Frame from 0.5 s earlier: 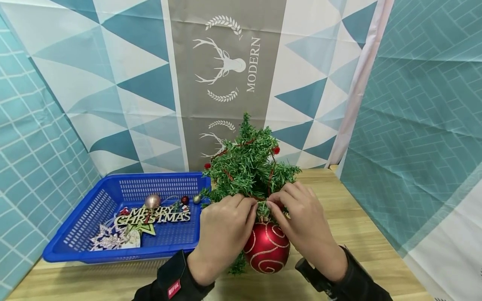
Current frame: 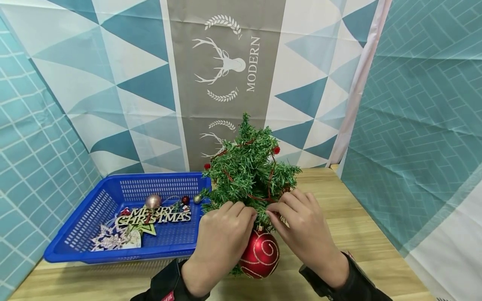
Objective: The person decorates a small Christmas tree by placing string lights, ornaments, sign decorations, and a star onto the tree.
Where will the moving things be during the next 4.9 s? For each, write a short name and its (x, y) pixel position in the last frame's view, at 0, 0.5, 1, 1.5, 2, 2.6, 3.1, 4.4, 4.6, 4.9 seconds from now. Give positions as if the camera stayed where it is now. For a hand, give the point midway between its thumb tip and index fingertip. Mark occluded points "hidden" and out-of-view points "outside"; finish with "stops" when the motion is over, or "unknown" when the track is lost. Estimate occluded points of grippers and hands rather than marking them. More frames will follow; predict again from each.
large red bauble with gold swirls: (258, 254) (259, 254) (245, 236) (245, 227) (247, 236) stops
left hand: (249, 215) (249, 216) (233, 193) (230, 185) (233, 194) (168, 193) (141, 182) (137, 210) (138, 206) (142, 200)
right hand: (265, 211) (265, 215) (250, 192) (249, 186) (247, 193) (289, 205) (305, 220) (302, 242) (301, 244) (298, 248)

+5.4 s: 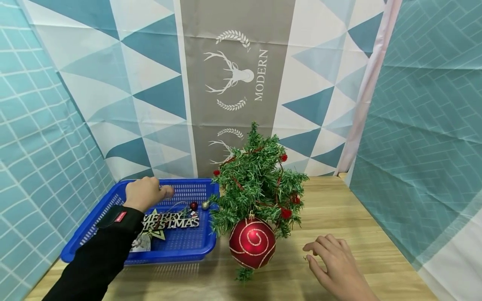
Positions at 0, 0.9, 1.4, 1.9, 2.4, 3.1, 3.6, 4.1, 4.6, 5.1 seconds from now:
pink teardrop ornament: (168, 191) (181, 192) (188, 223) (208, 285) outside outside outside (271, 294) (286, 284) (302, 274)
left hand: (157, 193) (159, 194) (165, 224) (196, 279) (220, 299) outside outside outside (281, 293) (294, 250)
right hand: (300, 257) (298, 259) (295, 258) (295, 258) outside outside outside outside outside (305, 252)

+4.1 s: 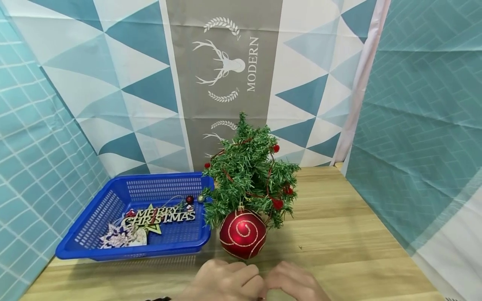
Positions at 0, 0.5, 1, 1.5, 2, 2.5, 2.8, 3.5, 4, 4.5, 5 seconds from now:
pink teardrop ornament: (261, 285) (274, 274) (288, 263) (277, 240) (274, 242) (275, 237) (274, 239) (271, 244) stops
left hand: (255, 295) (269, 285) (282, 241) (272, 218) (249, 201) (252, 198) (253, 203) (245, 196) (163, 198) (125, 207) (157, 201)
right hand: (257, 300) (276, 294) (292, 243) (284, 222) (267, 212) (264, 205) (265, 211) (265, 216) (299, 227) (304, 246) (305, 256)

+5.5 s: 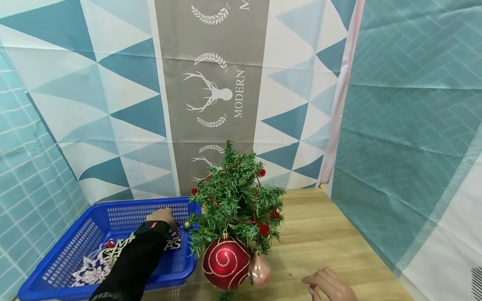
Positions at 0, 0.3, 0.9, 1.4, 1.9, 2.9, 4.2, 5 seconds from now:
small dark red bauble: (170, 216) (168, 212) (164, 205) (169, 233) (193, 278) hidden (173, 283) (193, 249)
left hand: (168, 228) (167, 226) (154, 212) (164, 238) (189, 286) outside (178, 262) (190, 236)
right hand: (302, 289) (305, 291) (289, 281) (266, 298) outside outside (196, 260) (201, 237)

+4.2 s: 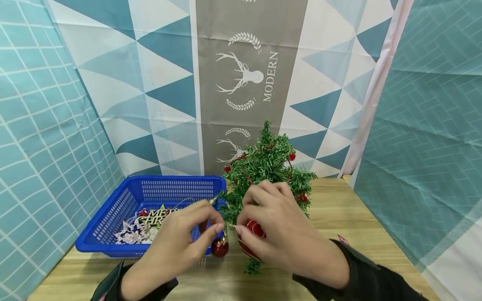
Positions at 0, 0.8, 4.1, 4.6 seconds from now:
small dark red bauble: (219, 247) (231, 222) hidden hidden
small green Christmas tree: (268, 174) (268, 174) (266, 186) (266, 186)
left hand: (219, 232) (224, 211) unknown
right hand: (236, 232) (236, 213) (260, 265) (253, 264)

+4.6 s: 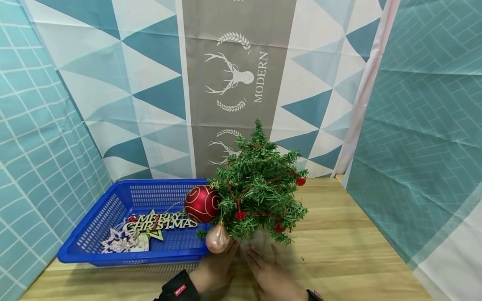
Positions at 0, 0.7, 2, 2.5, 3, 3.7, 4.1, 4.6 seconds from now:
small gold bauble: hidden hidden hidden hidden hidden (164, 237) (203, 272) (222, 290)
left hand: (231, 259) (177, 284) unknown
right hand: (245, 268) (255, 268) (258, 279) (255, 285) (254, 284) (248, 279) (228, 280) (222, 287)

